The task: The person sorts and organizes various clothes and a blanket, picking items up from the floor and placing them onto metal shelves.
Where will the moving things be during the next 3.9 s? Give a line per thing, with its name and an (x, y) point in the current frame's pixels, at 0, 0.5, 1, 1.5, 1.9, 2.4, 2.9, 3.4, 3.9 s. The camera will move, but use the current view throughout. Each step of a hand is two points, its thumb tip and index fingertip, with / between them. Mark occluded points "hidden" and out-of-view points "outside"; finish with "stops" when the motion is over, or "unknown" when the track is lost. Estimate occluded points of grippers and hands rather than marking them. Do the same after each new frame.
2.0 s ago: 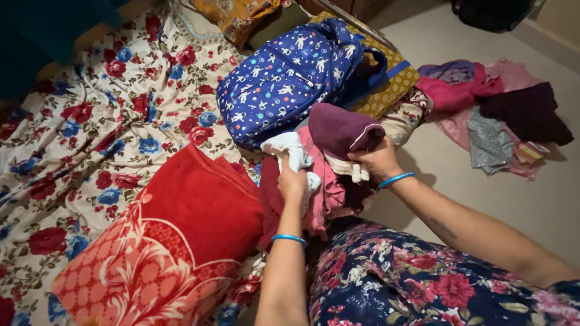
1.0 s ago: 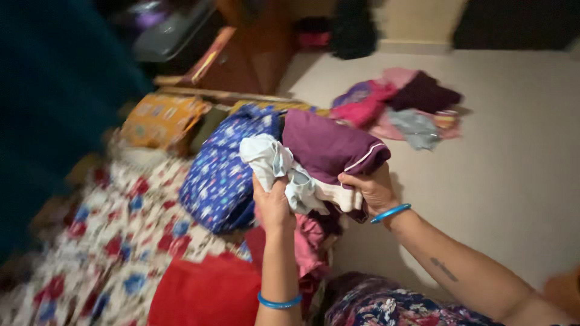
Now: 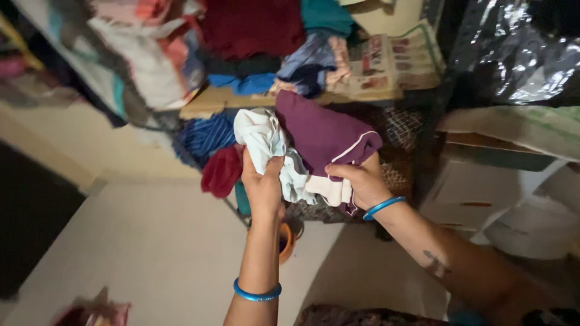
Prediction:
pale blue garment: (270, 149) (273, 66) (233, 33) (313, 45) (308, 57) (268, 36) (268, 36) (268, 36) hidden
purple garment with cream trim: (326, 143) (330, 65) (384, 8) (388, 7) outside (312, 8) (311, 62) (311, 58) (308, 44)
left hand: (280, 157)/(263, 134) (283, 77)/(269, 57) (248, 46)/(224, 27) (311, 73)/(318, 54) (307, 47)/(299, 38) (292, 10)/outside (304, 15)/outside (310, 24)/(298, 9) (313, 47)/(302, 28)
right hand: (328, 169)/(331, 138) (336, 92)/(340, 76) (390, 21)/(395, 12) (385, 20)/(406, 3) (335, 18)/outside (285, 42)/(292, 9) (305, 50)/(309, 27) (304, 35)/(305, 14) (312, 56)/(314, 36)

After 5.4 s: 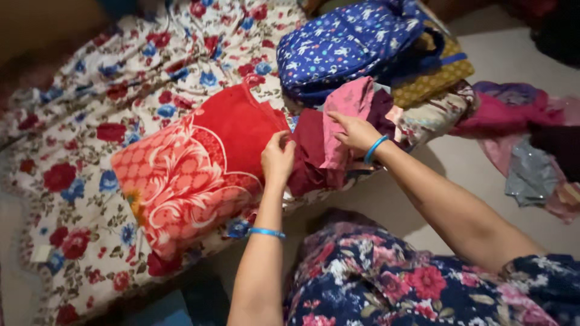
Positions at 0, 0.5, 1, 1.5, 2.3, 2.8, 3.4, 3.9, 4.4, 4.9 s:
maroon folded cloth: (308, 154) (312, 143) (312, 142) (316, 148) (271, 112) (300, 125) (352, 133) (303, 130) (297, 124) (325, 78)
pink patterned garment: (344, 118) (344, 118) (344, 118) (344, 118) (339, 108) (348, 99) (384, 129) (336, 76) (319, 55) (310, 12)
dark plum garment with gold flecks: (382, 113) (382, 113) (382, 113) (382, 113) (382, 113) (382, 113) (357, 105) (338, 98) (323, 96) (324, 110)
peach and cream patterned garment: (395, 118) (395, 118) (395, 118) (395, 118) (395, 118) (395, 118) hidden hidden (345, 144) (334, 143)
left hand: (291, 142)/(286, 134) (308, 136)/(297, 126) (320, 141)/(292, 129) (318, 141)/(313, 140) (254, 105)/(254, 104) (272, 117)/(282, 118) (333, 123)/(345, 127) (292, 124)/(293, 137) (277, 115)/(274, 113) (306, 82)/(304, 70)
right hand: (337, 137)/(331, 115) (347, 142)/(341, 125) (342, 146)/(340, 124) (349, 148)/(345, 124) (335, 146)/(333, 122) (340, 137)/(373, 98) (367, 134)/(381, 115) (326, 133)/(325, 115) (340, 132)/(332, 122) (342, 81)/(335, 68)

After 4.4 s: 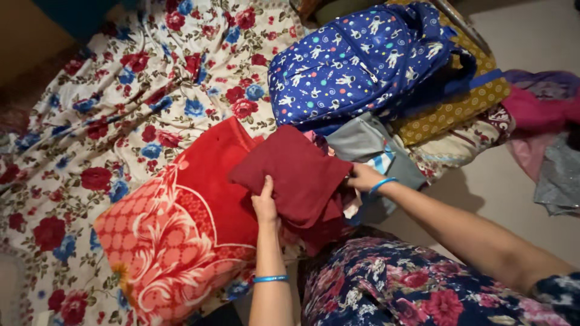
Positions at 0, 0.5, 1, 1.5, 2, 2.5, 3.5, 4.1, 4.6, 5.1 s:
maroon folded cloth: (295, 177) (322, 150) (379, 129) (334, 179) (331, 181) (330, 178) (350, 171) (374, 168) outside outside
pink patterned garment: (311, 137) (274, 241) (274, 241) (259, 206) (257, 168) (241, 154) (233, 164) (256, 150) outside hidden
dark plum garment with gold flecks: (323, 145) (325, 160) (326, 173) (326, 173) (326, 173) (326, 173) (326, 173) (326, 173) (326, 173) hidden
peach and cream patterned garment: (352, 205) (338, 199) (327, 194) hidden hidden hidden hidden hidden hidden hidden
left hand: (269, 177)/(266, 169) (298, 160)/(294, 141) (276, 170)/(279, 170) (274, 160)/(274, 155) (296, 142)/(280, 137) (283, 151)/(284, 151) (269, 169)/(280, 160) (271, 136)/(290, 122) outside outside
right hand: (346, 179)/(336, 164) (344, 154)/(335, 125) (404, 120)/(381, 112) (358, 160)/(339, 163) (352, 168)/(335, 165) (349, 165)/(335, 156) (381, 162)/(357, 156) (412, 163)/(384, 147) outside outside

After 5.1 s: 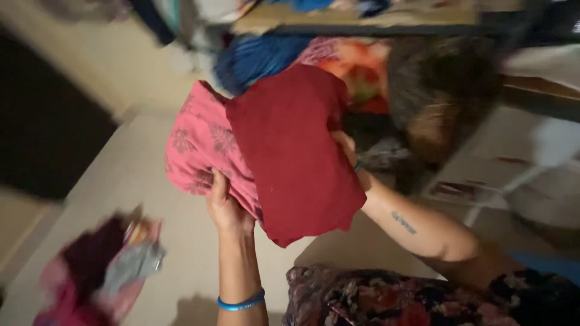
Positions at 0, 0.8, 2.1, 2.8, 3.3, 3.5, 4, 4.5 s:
maroon folded cloth: (297, 154) hidden hidden hidden outside outside outside outside
pink patterned garment: (208, 149) (360, 24) outside outside stops
left hand: (215, 170)/(225, 150) (359, 24)/(365, 23) outside outside outside outside outside outside

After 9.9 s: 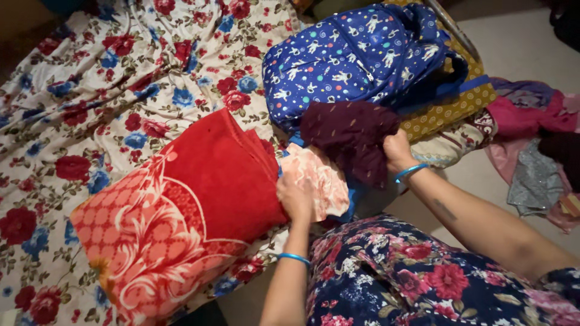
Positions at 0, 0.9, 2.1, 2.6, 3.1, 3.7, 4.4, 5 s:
dark plum garment with gold flecks: (352, 136) (358, 134) (322, 174) (521, 324) outside outside hidden hidden
peach and cream patterned garment: (315, 181) (309, 171) (278, 168) (481, 298) outside hidden hidden hidden
left hand: (307, 181)/(289, 174) (324, 174)/(300, 163) (293, 195)/(285, 161) (454, 313)/(464, 260) outside unknown
right hand: (377, 134)/(370, 117) (383, 135)/(374, 116) (316, 215)/(340, 164) outside outside outside unknown

